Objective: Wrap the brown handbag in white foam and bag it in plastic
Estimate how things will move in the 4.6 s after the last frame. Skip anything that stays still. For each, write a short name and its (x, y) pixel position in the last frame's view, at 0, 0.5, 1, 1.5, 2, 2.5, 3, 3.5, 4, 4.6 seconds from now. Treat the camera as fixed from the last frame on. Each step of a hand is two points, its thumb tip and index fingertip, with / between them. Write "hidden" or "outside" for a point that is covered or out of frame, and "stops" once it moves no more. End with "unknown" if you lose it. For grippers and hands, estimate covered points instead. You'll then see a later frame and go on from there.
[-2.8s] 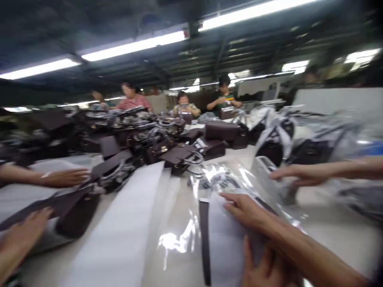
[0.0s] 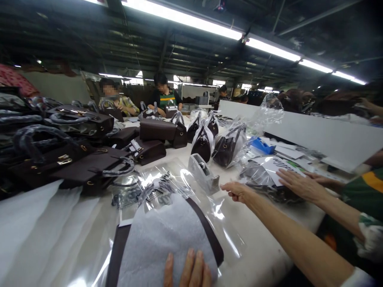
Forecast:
brown handbag wrapped in white foam: (165, 242) (165, 242) (165, 242) (160, 253) (161, 251) (170, 247) (175, 251) (174, 257) (177, 248) (178, 243)
right hand: (221, 182)/(222, 185) (239, 189)/(240, 193) outside outside (219, 285)/outside outside/(215, 278) outside outside outside outside

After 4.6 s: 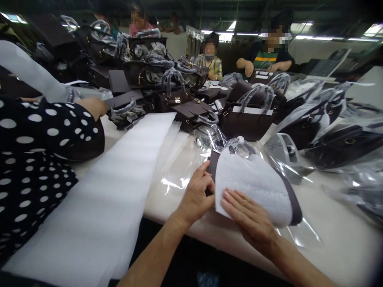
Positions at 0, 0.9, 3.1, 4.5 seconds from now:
brown handbag wrapped in white foam: (253, 186) (250, 185) (243, 179) (248, 178)
left hand: (215, 195)/(214, 195) (217, 200)/(222, 185) (215, 195)/(226, 187) (216, 198)/(233, 198)
right hand: (237, 215)/(223, 204) (258, 214)/(256, 192) (332, 175)/(329, 181) (228, 208)/(227, 208)

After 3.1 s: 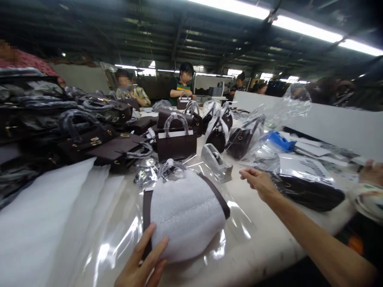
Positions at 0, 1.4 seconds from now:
left hand: (159, 258)/(168, 240) (160, 264)/(176, 251)
right hand: (240, 172)/(241, 177) (177, 266)/(180, 261)

